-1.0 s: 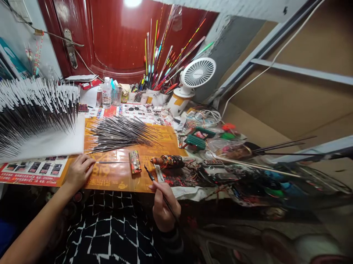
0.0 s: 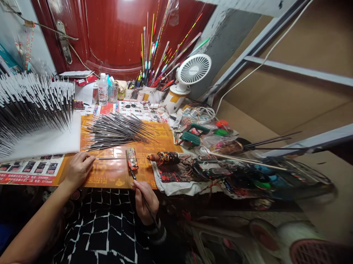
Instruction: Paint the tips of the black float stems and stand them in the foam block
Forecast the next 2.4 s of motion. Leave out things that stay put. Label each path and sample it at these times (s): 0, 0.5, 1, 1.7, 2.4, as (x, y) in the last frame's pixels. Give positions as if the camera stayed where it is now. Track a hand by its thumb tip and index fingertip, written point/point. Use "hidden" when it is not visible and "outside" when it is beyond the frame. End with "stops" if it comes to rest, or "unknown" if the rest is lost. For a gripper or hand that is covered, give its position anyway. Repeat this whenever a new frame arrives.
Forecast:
thin paintbrush: (144, 199) (143, 201) (132, 197) (108, 196) (108, 197)
right hand: (138, 190)/(134, 182) (135, 190)/(132, 182) (127, 191)/(124, 183) (107, 189)/(102, 181) (107, 190)/(101, 181)

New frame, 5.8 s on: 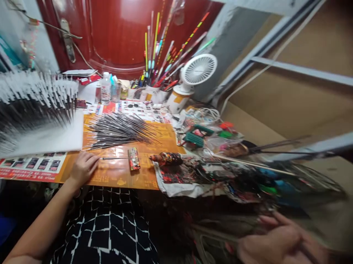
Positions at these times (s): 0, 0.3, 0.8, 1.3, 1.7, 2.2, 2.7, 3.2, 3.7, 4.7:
thin paintbrush: (287, 231) (142, 202) (133, 198) (132, 195) (133, 194) (138, 198) (134, 189) (139, 198) (140, 198) (156, 190)
black float stem: (101, 158) (100, 159) (100, 160) (100, 160) (100, 159) (94, 154) (46, 105) hidden hidden hidden
black float stem: hidden hidden hidden hidden hidden hidden hidden hidden (97, 148) (94, 157)
left hand: (97, 160)/(100, 158) (96, 161)/(98, 159) (96, 161)/(99, 159) (96, 161)/(99, 159) (95, 160)/(98, 159) (85, 153)/(89, 153) (49, 108)/(51, 112) (76, 136)/(80, 136) (94, 150)/(94, 150) (84, 158)/(89, 156)
right hand: (206, 211)/(203, 195) (137, 195)/(136, 185) (129, 185)/(128, 177) (129, 185)/(129, 175) (129, 184)/(129, 174) (132, 191)/(131, 182) (132, 192)/(130, 185) (132, 190)/(131, 182) (134, 188)/(131, 180) (150, 182)/(150, 174)

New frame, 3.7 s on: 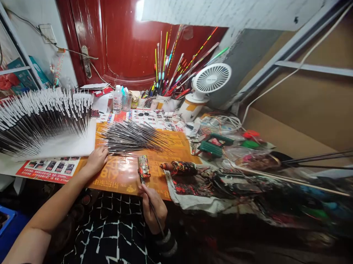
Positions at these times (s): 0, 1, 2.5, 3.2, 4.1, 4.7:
thin paintbrush: (152, 206) (169, 199) (122, 201) stops
black float stem: (110, 153) (107, 161) (114, 166) stops
left hand: (107, 155)/(107, 156) (99, 161)/(103, 160) (110, 165)/(112, 166) stops
right hand: (146, 195)/(143, 186) (163, 191)/(162, 181) (120, 195)/(116, 186) (118, 193)/(114, 184) (118, 193)/(114, 183) (120, 195)/(116, 186)

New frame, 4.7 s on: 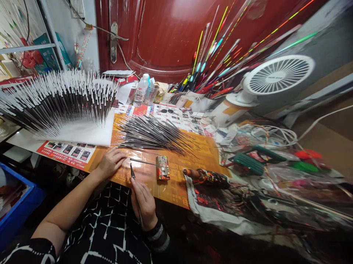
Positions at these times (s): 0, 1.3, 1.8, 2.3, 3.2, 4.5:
thin paintbrush: (137, 196) outside outside outside (163, 203) (164, 201)
black float stem: (130, 159) (131, 152) (131, 152) (130, 152) (130, 157) (130, 156)
left hand: (126, 158)/(127, 159) (124, 153)/(132, 147) (126, 154)/(129, 152) (125, 154)/(128, 152) (124, 156)/(127, 156) (125, 156)/(127, 156)
right hand: (134, 190)/(133, 181) outside outside outside (158, 192)/(163, 184) (160, 191)/(163, 181)

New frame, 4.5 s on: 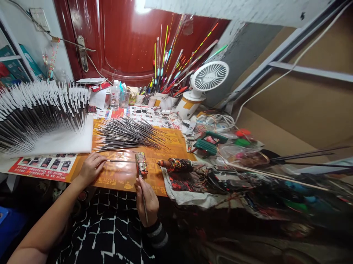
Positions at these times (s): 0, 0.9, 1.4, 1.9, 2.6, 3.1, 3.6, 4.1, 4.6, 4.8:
thin paintbrush: (143, 197) (143, 192) (142, 189) (141, 186) (147, 199) (156, 195) (150, 174) (152, 174) (119, 197) (117, 196)
black float stem: (110, 161) (61, 105) (41, 104) (45, 111) hidden hidden hidden hidden hidden hidden
black float stem: hidden hidden hidden hidden (110, 149) (109, 159) (110, 158) (109, 159) (111, 163) (111, 163)
left hand: (105, 161)/(107, 160) (66, 112)/(67, 117) (43, 104)/(44, 110) (43, 106)/(49, 108) (106, 148)/(106, 150) (107, 160)/(107, 161) (106, 159)/(109, 158) (106, 159)/(108, 159) (109, 163)/(110, 163) (109, 163)/(110, 163)

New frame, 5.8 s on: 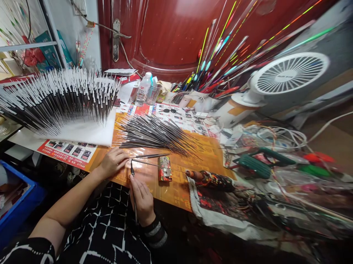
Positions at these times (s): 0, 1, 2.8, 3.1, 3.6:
thin paintbrush: (135, 194) (166, 205) (167, 196) (174, 212) (188, 208)
black float stem: (131, 160) (131, 157) (80, 99) hidden hidden
left hand: (129, 159)/(129, 159) (128, 156)/(129, 157) (78, 95)/(80, 100) (115, 140)/(115, 139) (127, 149)/(128, 150)
right hand: (131, 186)/(131, 177) (159, 190)/(164, 184) (162, 198)/(162, 191) (164, 197)/(164, 189) (179, 197)/(181, 188)

